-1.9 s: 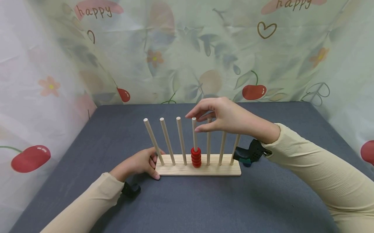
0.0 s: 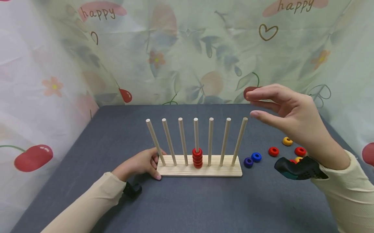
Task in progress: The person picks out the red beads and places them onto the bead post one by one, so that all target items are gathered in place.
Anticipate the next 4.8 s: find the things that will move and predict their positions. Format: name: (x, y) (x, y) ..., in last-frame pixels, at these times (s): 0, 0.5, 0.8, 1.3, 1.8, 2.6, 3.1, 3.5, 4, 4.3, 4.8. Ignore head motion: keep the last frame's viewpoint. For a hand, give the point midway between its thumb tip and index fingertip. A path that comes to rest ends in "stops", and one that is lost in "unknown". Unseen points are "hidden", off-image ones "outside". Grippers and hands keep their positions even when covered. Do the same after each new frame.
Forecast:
red wooden bead: (273, 151) (273, 151) (273, 151) (273, 151) (273, 151) (273, 151) (273, 151) (272, 151) (272, 149) (271, 147) (273, 141)
right hand: (251, 108) (268, 109) (273, 114) (270, 129) (268, 139) (265, 145) (265, 149) (265, 151) (264, 149) (263, 147) (264, 141)

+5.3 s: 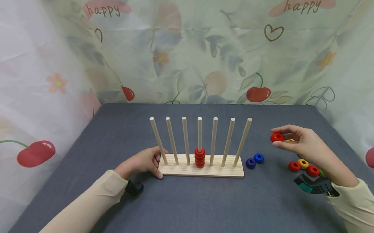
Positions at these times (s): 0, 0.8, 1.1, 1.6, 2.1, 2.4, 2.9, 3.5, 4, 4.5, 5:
red wooden bead: (277, 138) (276, 132) (275, 129) (266, 124) (252, 122) (244, 120) (235, 115) (221, 111) (211, 111) (204, 111) (201, 113)
right hand: (268, 137) (269, 132) (269, 131) (261, 127) (248, 124) (240, 123) (231, 118) (219, 115) (208, 114) (201, 113) (198, 116)

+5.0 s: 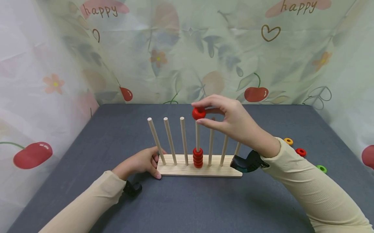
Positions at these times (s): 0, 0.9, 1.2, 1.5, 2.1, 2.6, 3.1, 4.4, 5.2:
red wooden bead: (199, 113) (198, 117) (198, 118) (198, 119) (198, 120) (197, 120) (197, 120) (198, 147) (198, 147)
right hand: (195, 116) (195, 120) (195, 121) (195, 121) (195, 122) (194, 122) (195, 123) (195, 125) (204, 118)

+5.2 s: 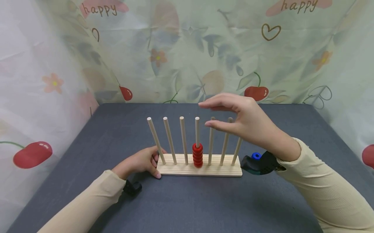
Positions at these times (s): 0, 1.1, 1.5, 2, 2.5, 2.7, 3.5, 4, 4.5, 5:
red wooden bead: hidden (292, 165) (292, 165) (292, 165) (292, 165) (292, 165) (291, 166) (286, 169) stops
right hand: (204, 118) (280, 113) (296, 123) (299, 138) (288, 152) (285, 156) (283, 160) (278, 166) stops

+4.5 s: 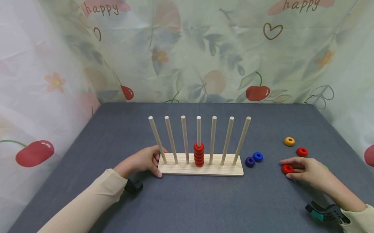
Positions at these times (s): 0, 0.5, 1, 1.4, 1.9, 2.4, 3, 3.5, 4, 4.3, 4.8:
red wooden bead: (287, 169) (286, 168) (282, 164) (279, 160) (276, 157) (270, 150) (250, 144) (233, 137) (219, 127) (212, 117) (201, 107)
right hand: (279, 167) (278, 166) (273, 162) (271, 157) (268, 155) (262, 151) (243, 145) (228, 140) (216, 129) (208, 120) (198, 110)

